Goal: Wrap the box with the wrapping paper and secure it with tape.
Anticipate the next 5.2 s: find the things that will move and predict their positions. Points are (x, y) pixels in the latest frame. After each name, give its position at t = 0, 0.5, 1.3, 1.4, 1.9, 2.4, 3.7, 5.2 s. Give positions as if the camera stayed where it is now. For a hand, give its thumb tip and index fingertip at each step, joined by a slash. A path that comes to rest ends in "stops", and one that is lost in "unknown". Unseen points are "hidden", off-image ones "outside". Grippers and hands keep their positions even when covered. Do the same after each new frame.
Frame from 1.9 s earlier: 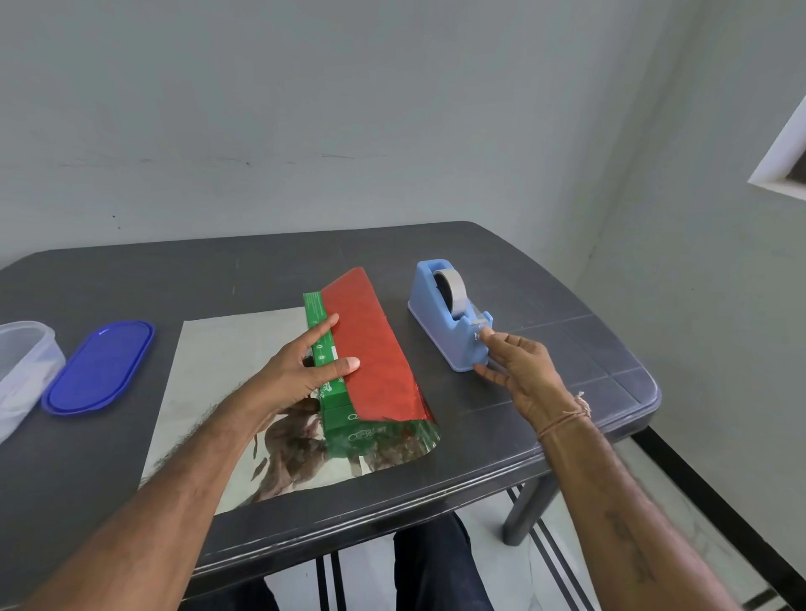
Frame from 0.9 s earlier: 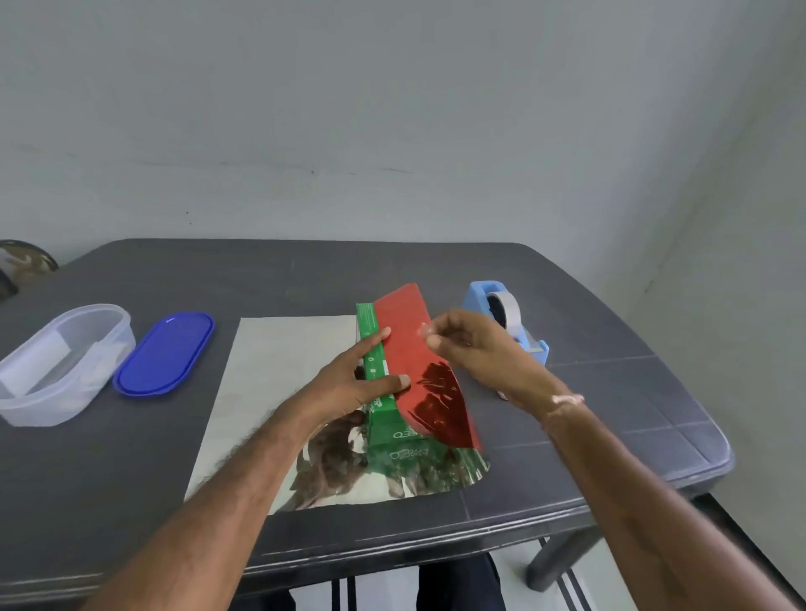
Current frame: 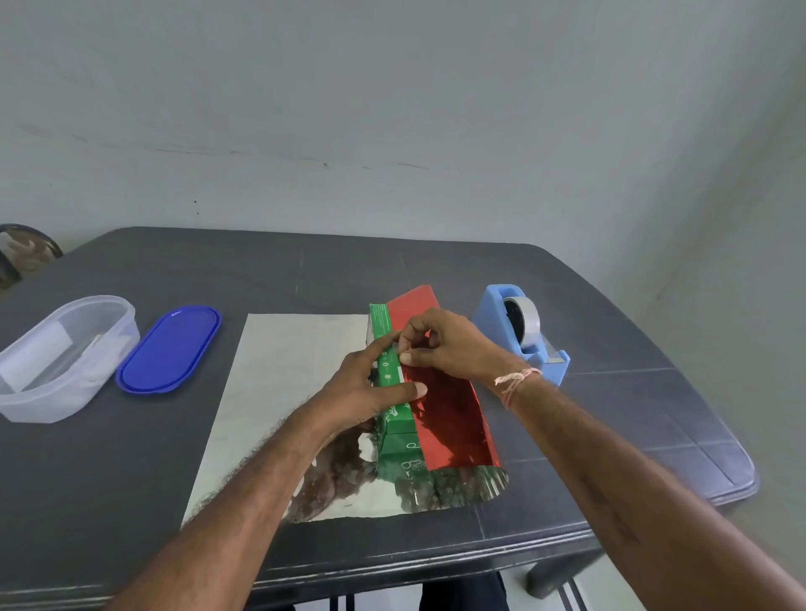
strip of clear tape: hidden hidden hidden hidden hidden (544, 337) (552, 355) (420, 320)
right hand: (402, 357)/(403, 353) (399, 359)/(398, 348) (385, 352)/(404, 331) (388, 353)/(405, 327) (549, 336)/(555, 364) (545, 345)/(546, 348) (557, 368)/(551, 382) (422, 335)/(425, 328)

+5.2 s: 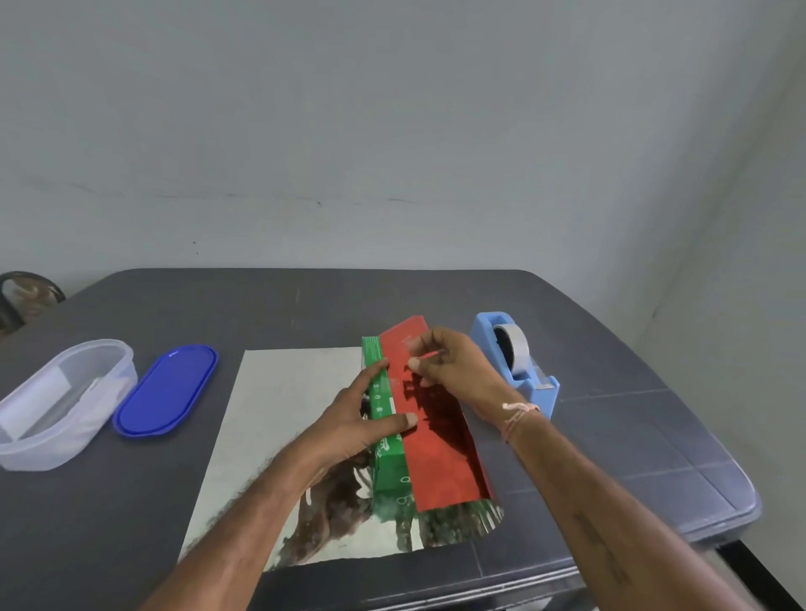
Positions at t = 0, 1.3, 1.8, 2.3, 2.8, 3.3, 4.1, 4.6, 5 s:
red and silver wrapping paper: (345, 443) (349, 426) (348, 426) (348, 426) (347, 427) (347, 426) (344, 424) (342, 441) (343, 449)
strip of clear tape: (409, 349) (382, 332) (379, 335) (378, 336) (377, 337) (379, 340) (375, 336) hidden hidden
left hand: (418, 416)/(390, 358) (398, 361)/(383, 329) (395, 360)/(383, 330) (396, 361)/(383, 329) (395, 361)/(382, 330) (395, 364)/(382, 330) (396, 358)/(367, 320) (418, 418)/(396, 367) (420, 436)/(398, 377)
right hand: (411, 364)/(414, 356) (387, 334)/(387, 334) (381, 338)/(382, 337) (379, 335)/(383, 337) (377, 341)/(381, 336) (381, 337)/(390, 320) (408, 373)/(416, 353) (418, 439)/(432, 386) (531, 367)/(538, 375)

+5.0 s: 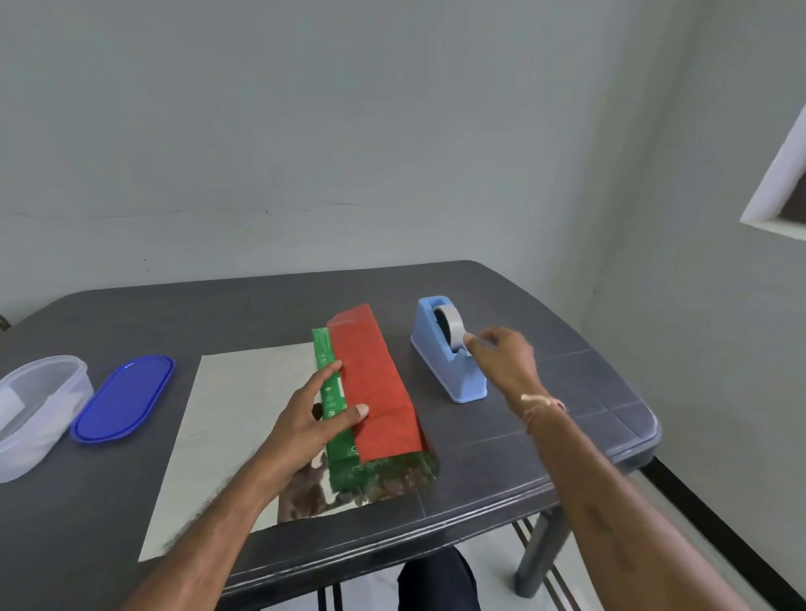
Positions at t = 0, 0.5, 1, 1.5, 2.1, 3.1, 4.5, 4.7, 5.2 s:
strip of clear tape: hidden (469, 333) (473, 336) (477, 348) (480, 354) (458, 373) (347, 404) stops
right hand: (467, 340)/(476, 347) (466, 341)/(474, 342) (474, 349)/(477, 352) (473, 358)/(479, 366) (482, 359)/(478, 372) (455, 377)/(455, 388) (351, 408)/(348, 399) (350, 408)/(342, 396) (352, 407)/(344, 391)

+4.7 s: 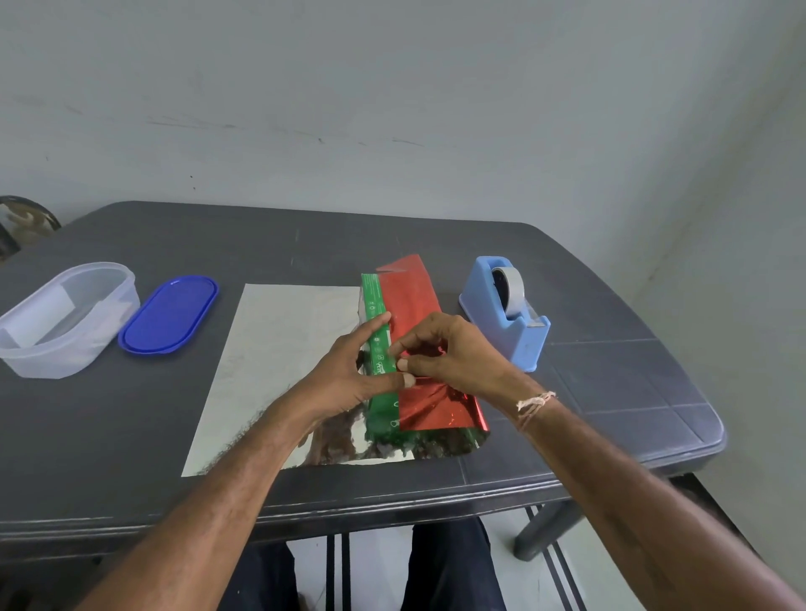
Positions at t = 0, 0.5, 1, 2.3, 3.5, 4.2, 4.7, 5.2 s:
long green box: (380, 346) (380, 347) (379, 349) (385, 342) (373, 343) (369, 326) (401, 359) (401, 359)
red and silver wrapping paper: (344, 367) (344, 368) (341, 369) (352, 368) (343, 371) (389, 358) (413, 363) (410, 362)
left hand: (417, 379)/(395, 311) (419, 380)/(395, 311) (418, 382)/(394, 312) (293, 359)/(231, 360) (254, 333)/(237, 353) (360, 278)/(350, 269) (387, 251)/(391, 271) (313, 272)/(317, 257)
right hand: (398, 363)/(391, 349) (400, 362)/(393, 344) (389, 349)/(405, 342) (396, 346)/(437, 309) (414, 318)/(439, 304) (416, 319)/(430, 305) (421, 294)/(425, 308) (416, 303)/(428, 310)

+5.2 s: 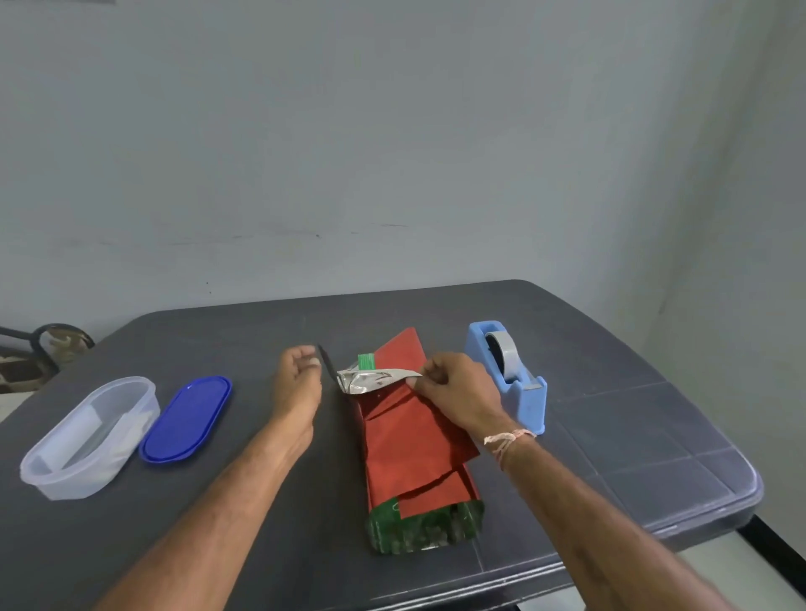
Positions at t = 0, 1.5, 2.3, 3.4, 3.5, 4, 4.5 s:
red and silver wrapping paper: (411, 437) (412, 415) (411, 428) (402, 432) stops
left hand: (312, 361)/(314, 347) (385, 299)/(388, 299) (404, 389)/(366, 358) (410, 399)/(379, 360) (410, 399)/(380, 362) (412, 402)/(393, 365) (403, 393)/(385, 360)
right hand: (409, 378)/(422, 383) (412, 377)/(447, 393) (422, 380)/(432, 399) (432, 403)/(440, 409) (434, 407)/(439, 413) (431, 407)/(436, 419) (423, 400)/(427, 407)

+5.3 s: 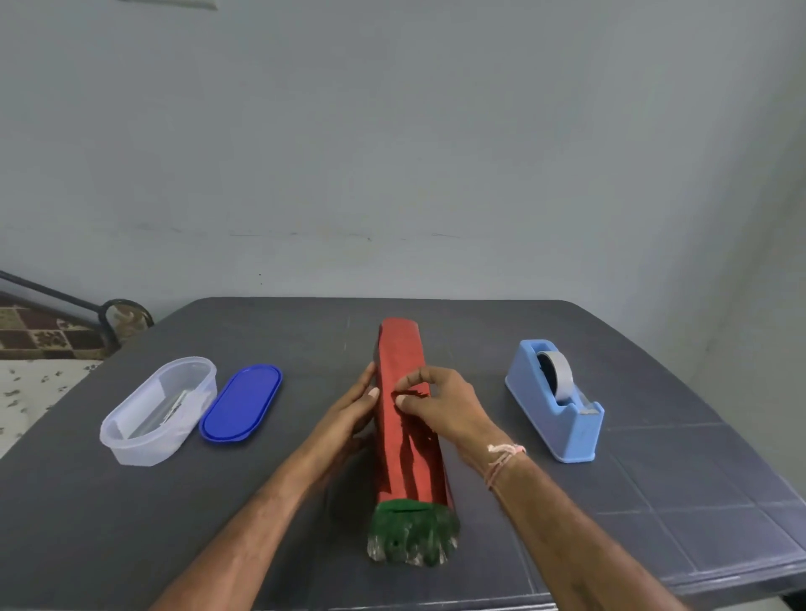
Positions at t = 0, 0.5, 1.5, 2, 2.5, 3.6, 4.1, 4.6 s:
long green box: (407, 426) (408, 429) (409, 427) (413, 432) (441, 431) (451, 443) stops
red and silver wrapping paper: (408, 428) (409, 432) (410, 429) (413, 434) (439, 433) (442, 448) stops
left hand: (381, 391)/(379, 363) (384, 397)/(378, 357) (392, 397)/(376, 349) (396, 402)/(375, 354) (459, 388)/(425, 357) (484, 448)/(464, 383) (479, 469)/(463, 394) (485, 472)/(463, 397)
right hand: (398, 399)/(397, 393) (407, 390)/(396, 379) (406, 384)/(394, 378) (394, 382)/(394, 388) (458, 364)/(443, 379) (475, 414)/(474, 428) (576, 386)/(585, 408) (576, 401)/(580, 402)

